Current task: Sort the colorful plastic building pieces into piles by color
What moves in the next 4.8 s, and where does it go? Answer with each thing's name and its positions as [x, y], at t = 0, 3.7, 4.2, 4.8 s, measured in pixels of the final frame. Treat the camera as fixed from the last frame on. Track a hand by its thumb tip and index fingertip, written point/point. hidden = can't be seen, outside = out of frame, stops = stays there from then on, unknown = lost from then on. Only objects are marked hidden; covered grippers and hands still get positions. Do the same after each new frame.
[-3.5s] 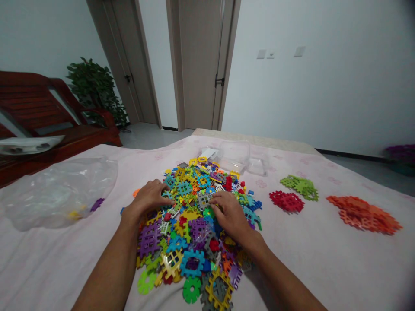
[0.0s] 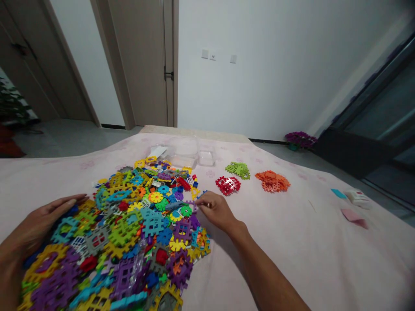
heap of mixed colorful plastic pieces: [120, 238] [120, 238] [120, 238] [113, 251]
right hand: [207, 201]/[200, 201] [244, 168]/[241, 164] [247, 175]/[240, 172] outside/[145, 265]

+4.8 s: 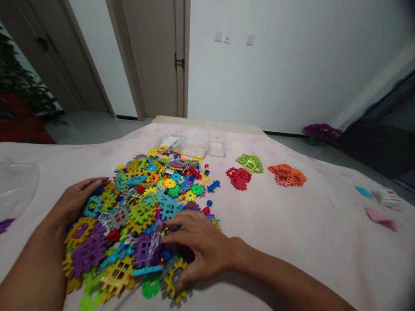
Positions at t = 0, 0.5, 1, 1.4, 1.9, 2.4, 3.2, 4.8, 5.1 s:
heap of mixed colorful plastic pieces: [136, 225] [136, 216] [139, 218] [142, 219] [143, 217] [147, 214] [150, 216] [145, 220] [143, 221]
left hand: [106, 181]/[107, 180] [105, 181]/[107, 179] [106, 180]/[107, 179] [105, 180]/[108, 179] [105, 180]/[108, 179] [104, 180]/[108, 178] [104, 180]/[108, 178] [121, 180]/[119, 177] unknown
right hand: [175, 283]/[163, 240] [177, 189]/[173, 182] [202, 195]/[193, 188] [200, 202]/[188, 191] [153, 221]/[152, 208] [132, 270]/[123, 236] [147, 186]/[149, 176] [145, 201]/[150, 186] [151, 191]/[146, 186]

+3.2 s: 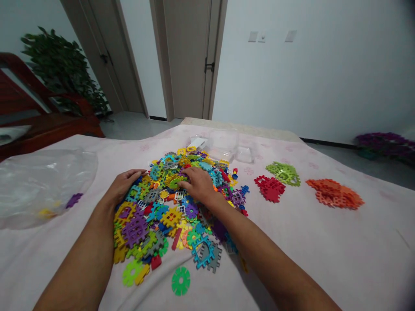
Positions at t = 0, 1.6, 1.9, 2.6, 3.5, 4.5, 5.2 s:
heap of mixed colorful plastic pieces: [175, 212] [170, 215] [169, 215] [177, 220] [173, 222] [173, 214] [174, 215]
left hand: [143, 173]/[145, 172] [156, 174]/[154, 172] unknown
right hand: [179, 183]/[180, 174] [178, 197]/[181, 184] [184, 189]/[179, 184] [203, 173]/[207, 172] [192, 168]/[189, 163] [177, 178]/[175, 175] [187, 171]/[186, 168]

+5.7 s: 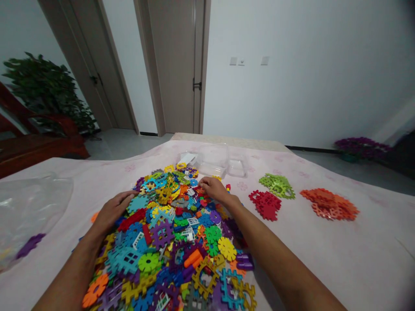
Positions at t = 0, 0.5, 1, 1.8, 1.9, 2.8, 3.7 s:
heap of mixed colorful plastic pieces: [169, 242] [167, 250] [163, 251] [172, 245] [172, 243] [161, 247] [157, 254]
right hand: [202, 184]/[199, 186] [182, 214]/[172, 210] [134, 226]/[128, 215] [212, 202]/[207, 201] [212, 202]/[207, 202] [216, 200]/[209, 198] [225, 198]/[217, 192]

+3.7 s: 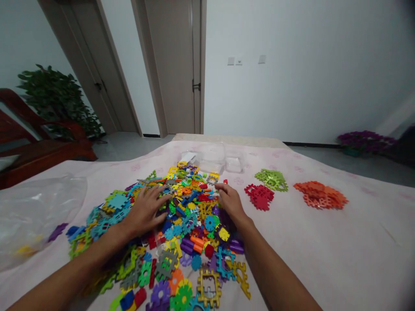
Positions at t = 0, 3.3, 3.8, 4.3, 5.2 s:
purple toothed plastic piece: hidden [214, 210] [286, 216] [291, 213] [291, 213]
solid purple square piece: hidden [188, 234] [188, 234] [188, 234] [252, 199]
right hand: [221, 191]/[215, 186] [213, 211]/[214, 210] [294, 221]/[286, 213] [274, 220]/[266, 212] [261, 202]/[258, 202]

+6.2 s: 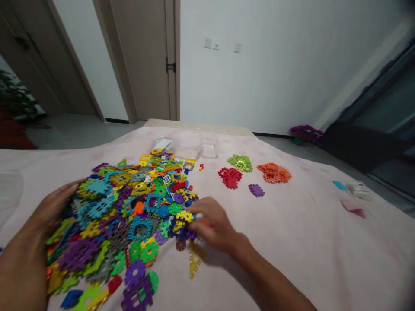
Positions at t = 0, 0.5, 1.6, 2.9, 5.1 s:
purple toothed plastic piece: hidden hidden [211, 180] [254, 188] hidden
right hand: [192, 224]/[188, 213] [139, 258]/[133, 244] [214, 180]/[215, 180] [156, 188]/[153, 180] [132, 191]/[130, 187]

